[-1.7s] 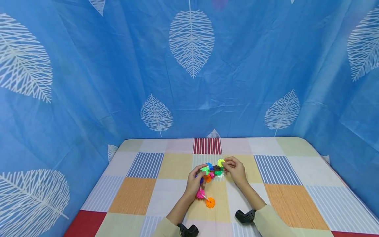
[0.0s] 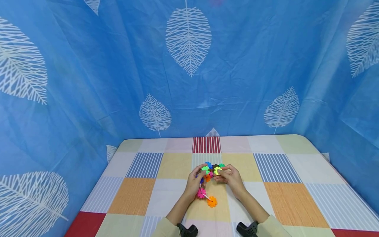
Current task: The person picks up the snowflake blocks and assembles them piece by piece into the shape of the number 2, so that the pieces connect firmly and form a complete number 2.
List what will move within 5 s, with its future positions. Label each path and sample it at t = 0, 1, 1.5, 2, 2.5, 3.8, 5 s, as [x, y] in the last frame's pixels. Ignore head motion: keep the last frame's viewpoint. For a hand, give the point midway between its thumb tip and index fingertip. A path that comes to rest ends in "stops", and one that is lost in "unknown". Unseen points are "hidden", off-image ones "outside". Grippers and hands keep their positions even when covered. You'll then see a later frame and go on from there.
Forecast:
multicolored snowflake block chain: [202, 182] [201, 174] [202, 170] [206, 167] [203, 164] [185, 159] [198, 175]
yellow snowflake block: [217, 170] [220, 169] [222, 171] [226, 172] [221, 176] [204, 164] [216, 172]
orange snowflake block: [208, 178] [208, 178] [208, 178] [208, 178] [208, 178] [220, 174] [232, 176]
white snowflake block: hidden hidden hidden hidden [206, 169] hidden [233, 168]
pink snowflake block: [211, 174] [211, 174] [211, 174] [211, 174] [211, 174] hidden [235, 172]
green snowflake block: [221, 166] [221, 166] hidden hidden hidden [233, 167] hidden
left hand: [208, 168] [207, 167] [206, 167] [205, 166] [201, 164] [182, 157] [197, 175]
right hand: [221, 171] [223, 169] [221, 165] [221, 167] [218, 170] [213, 170] [232, 168]

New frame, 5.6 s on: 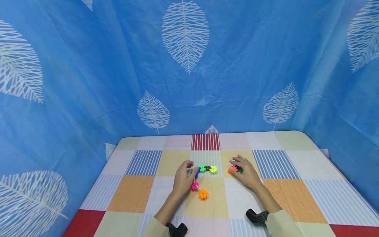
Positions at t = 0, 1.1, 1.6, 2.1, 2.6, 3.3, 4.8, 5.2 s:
multicolored snowflake block chain: [197, 176] [200, 183] stops
yellow snowflake block: [213, 169] [208, 164] [207, 164] [211, 166] [212, 169] [212, 169] stops
orange snowflake block: [231, 172] [233, 168] [235, 163] [222, 167] [219, 170] [219, 170] [215, 169] [215, 169]
white snowflake block: [233, 165] [231, 163] [231, 163] [231, 163] [231, 163] [231, 163] [222, 170] [222, 170]
left hand: [197, 166] [207, 166] [208, 165] [210, 165] stops
right hand: [230, 167] [236, 169] [238, 165] [224, 168] [221, 173] [220, 173] [226, 169] [226, 169]

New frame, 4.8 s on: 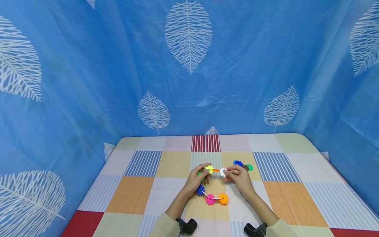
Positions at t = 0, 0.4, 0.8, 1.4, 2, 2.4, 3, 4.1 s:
right hand: [227, 171] [227, 171] [226, 172] [225, 172] [225, 173] [225, 173] [222, 173] [238, 163]

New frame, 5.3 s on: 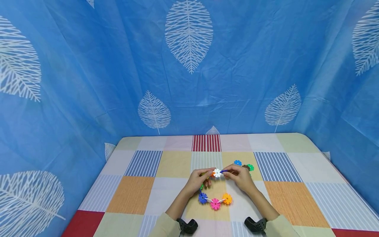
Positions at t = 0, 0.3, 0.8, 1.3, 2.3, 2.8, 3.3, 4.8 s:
gray snowflake block: hidden hidden hidden [245, 167] [229, 170] [229, 171] [229, 172] [227, 172]
right hand: [225, 173] [224, 176] [229, 166] [246, 167] [232, 168] [231, 169] [230, 170] [228, 170]

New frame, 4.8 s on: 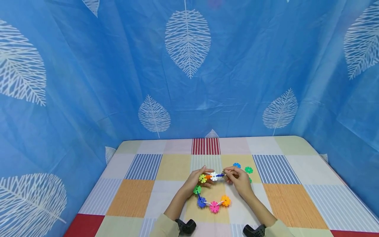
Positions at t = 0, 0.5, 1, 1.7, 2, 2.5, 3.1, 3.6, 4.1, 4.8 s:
multicolored snowflake block chain: [198, 189] [196, 194] stops
yellow snowflake block: [203, 178] [200, 186] [200, 185] [200, 188] stops
orange snowflake block: [208, 177] [206, 185] [205, 182] [204, 185] [203, 187] stops
white snowflake block: [214, 176] [211, 180] [210, 180] [210, 182] stops
dark blue snowflake block: [220, 175] [216, 178] stops
gray snowflake block: [225, 174] [221, 177] stops
brown snowflake block: hidden hidden [245, 170] [242, 170] [239, 168] [226, 174] stops
left hand: [212, 170] [215, 178] [212, 174] [215, 177] stops
right hand: [226, 172] [226, 171] [242, 172] [241, 171] [238, 169] [227, 174] stops

